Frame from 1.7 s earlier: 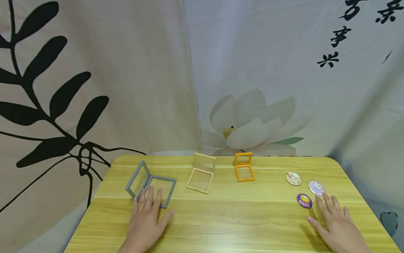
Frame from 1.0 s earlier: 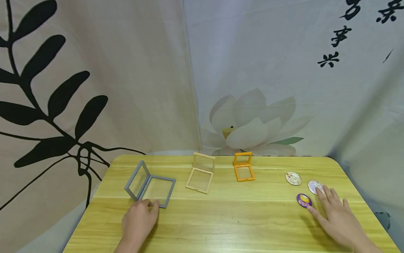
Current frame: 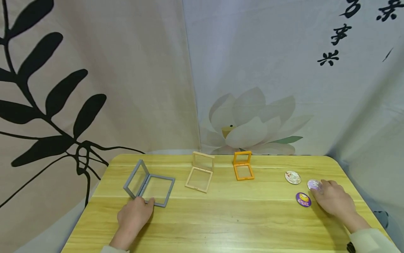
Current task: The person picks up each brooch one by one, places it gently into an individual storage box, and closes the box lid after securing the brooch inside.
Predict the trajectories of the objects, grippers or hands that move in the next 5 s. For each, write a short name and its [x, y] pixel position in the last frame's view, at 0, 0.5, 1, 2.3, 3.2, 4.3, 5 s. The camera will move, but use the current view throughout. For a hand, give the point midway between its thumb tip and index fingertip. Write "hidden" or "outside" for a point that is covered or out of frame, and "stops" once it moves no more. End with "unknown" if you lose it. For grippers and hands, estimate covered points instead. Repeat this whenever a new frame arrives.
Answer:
gray hinged display box: [150, 186] [150, 187] [151, 189] [157, 197] [166, 205] [177, 210] [180, 211]
round pale lilac brooch: [314, 186] [314, 185] [315, 185] [318, 181] [303, 182] [265, 188] [229, 196]
left hand: [145, 208] [146, 207] [146, 209] [146, 218] [151, 224] [160, 223] [162, 220]
right hand: [313, 184] [310, 185] [311, 186] [313, 180] [297, 181] [259, 189] [224, 197]

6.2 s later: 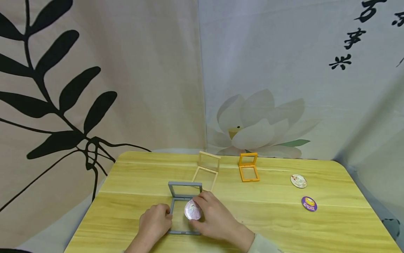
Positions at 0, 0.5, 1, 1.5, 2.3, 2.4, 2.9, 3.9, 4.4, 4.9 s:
round pale lilac brooch: [193, 210] [186, 212] stops
right hand: [188, 210] [182, 212] [180, 215] [181, 214] [191, 188] [192, 187] [194, 189] [193, 215] [193, 226] [194, 231]

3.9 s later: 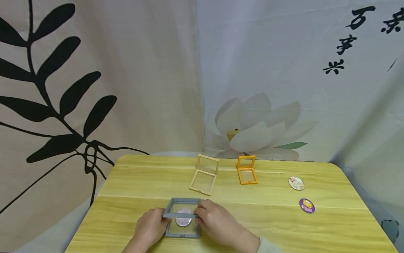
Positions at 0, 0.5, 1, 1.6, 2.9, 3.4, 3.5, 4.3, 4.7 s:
left hand: [166, 220] [163, 219] [164, 225] [165, 230] stops
right hand: [192, 217] [192, 229] [193, 234] [193, 236] [193, 237] [202, 219] [207, 214] [261, 175] [273, 173]

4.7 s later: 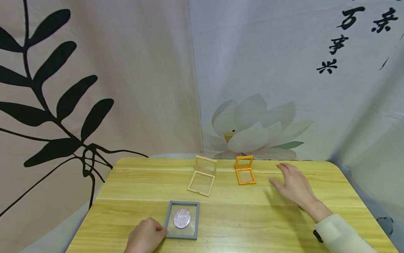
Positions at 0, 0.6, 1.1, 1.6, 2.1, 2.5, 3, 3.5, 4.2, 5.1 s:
beige hinged display box: [203, 176] [203, 176] [203, 176] [203, 176] [203, 176] [203, 176] [203, 176] [204, 176] [207, 178] [212, 181]
round white patterned brooch: [294, 182] [294, 182] [292, 180] [292, 180] [291, 179] [292, 179] [292, 179] [293, 179] [295, 175] [282, 175]
left hand: [164, 232] [164, 233] [163, 234] [164, 231] [172, 199] [181, 185] [187, 183] [188, 185] [189, 188] [196, 193]
right hand: [270, 172] [283, 175] [287, 179] [288, 185] [288, 184] [289, 184] [289, 184] [289, 184] [287, 177] [273, 174]

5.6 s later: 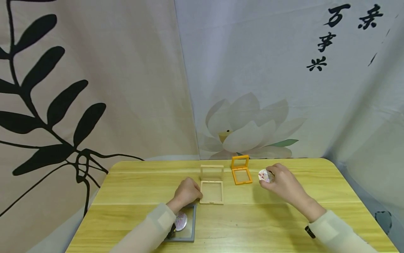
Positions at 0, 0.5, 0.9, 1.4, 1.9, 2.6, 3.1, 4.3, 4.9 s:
beige hinged display box: [212, 185] [216, 190] [219, 193] [222, 196] [225, 201] [226, 206] stops
round white patterned brooch: [266, 176] [258, 180] [251, 184] [246, 189] [240, 195] [230, 206] [225, 211] [223, 213] [225, 215]
left hand: [196, 197] [198, 201] [200, 203] [203, 205] [204, 211] [206, 219] [206, 222] stops
right hand: [259, 176] [251, 179] [245, 184] [240, 187] [234, 195] [225, 206] [221, 210] [219, 214] [228, 192]

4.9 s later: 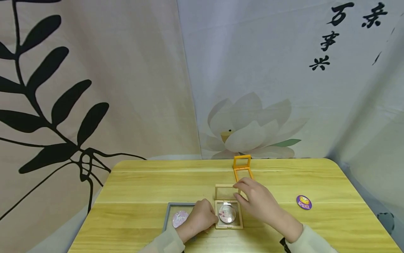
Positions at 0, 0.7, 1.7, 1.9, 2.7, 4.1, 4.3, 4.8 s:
right hand: [230, 191] [234, 186] [235, 196] [235, 200] [236, 224] [235, 227] [235, 227] [240, 217]

